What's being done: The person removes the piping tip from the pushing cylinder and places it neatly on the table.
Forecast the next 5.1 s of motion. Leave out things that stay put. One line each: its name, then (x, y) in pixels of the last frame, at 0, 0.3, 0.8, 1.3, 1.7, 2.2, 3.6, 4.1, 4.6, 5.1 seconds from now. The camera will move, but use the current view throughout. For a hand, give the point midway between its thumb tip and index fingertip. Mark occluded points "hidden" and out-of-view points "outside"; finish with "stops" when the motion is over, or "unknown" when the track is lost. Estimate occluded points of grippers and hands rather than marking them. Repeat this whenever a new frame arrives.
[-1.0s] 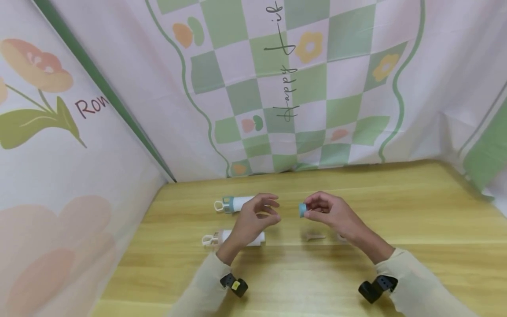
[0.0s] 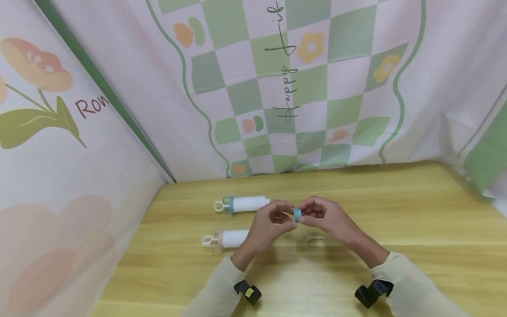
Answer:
long blue piping tip: hidden hidden (302, 215) (302, 214) (302, 213) (301, 214) (287, 217) stops

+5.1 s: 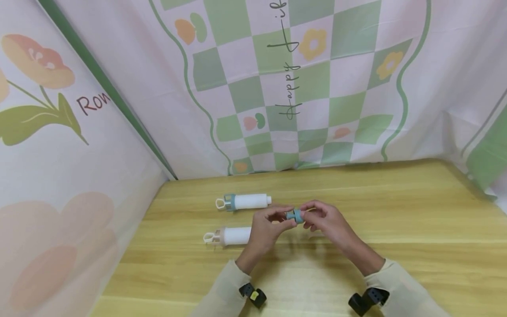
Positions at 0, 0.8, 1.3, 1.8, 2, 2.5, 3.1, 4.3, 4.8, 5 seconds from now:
blue screw ring cap: (299, 216) (301, 216) (310, 210) (320, 206) (323, 204) (331, 199) (338, 192) (334, 198) stops
long blue piping tip: (290, 216) (291, 217) (296, 215) (298, 209) (300, 204) (306, 192) (309, 187) (311, 200) stops
left hand: (306, 216) (303, 216) (303, 216) (304, 212) (305, 207) (313, 196) (315, 189) (318, 202) stops
right hand: (312, 211) (314, 211) (321, 206) (330, 203) (334, 201) (339, 196) (345, 189) (342, 195) stops

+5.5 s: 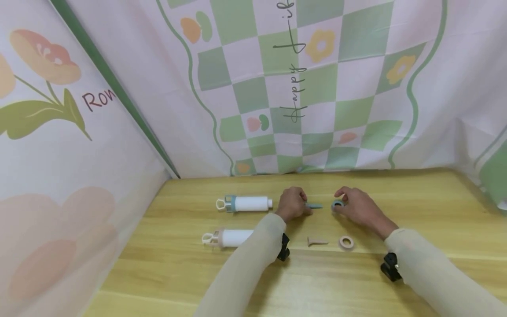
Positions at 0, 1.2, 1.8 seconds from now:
right hand: (344, 202) (346, 204) (353, 195)

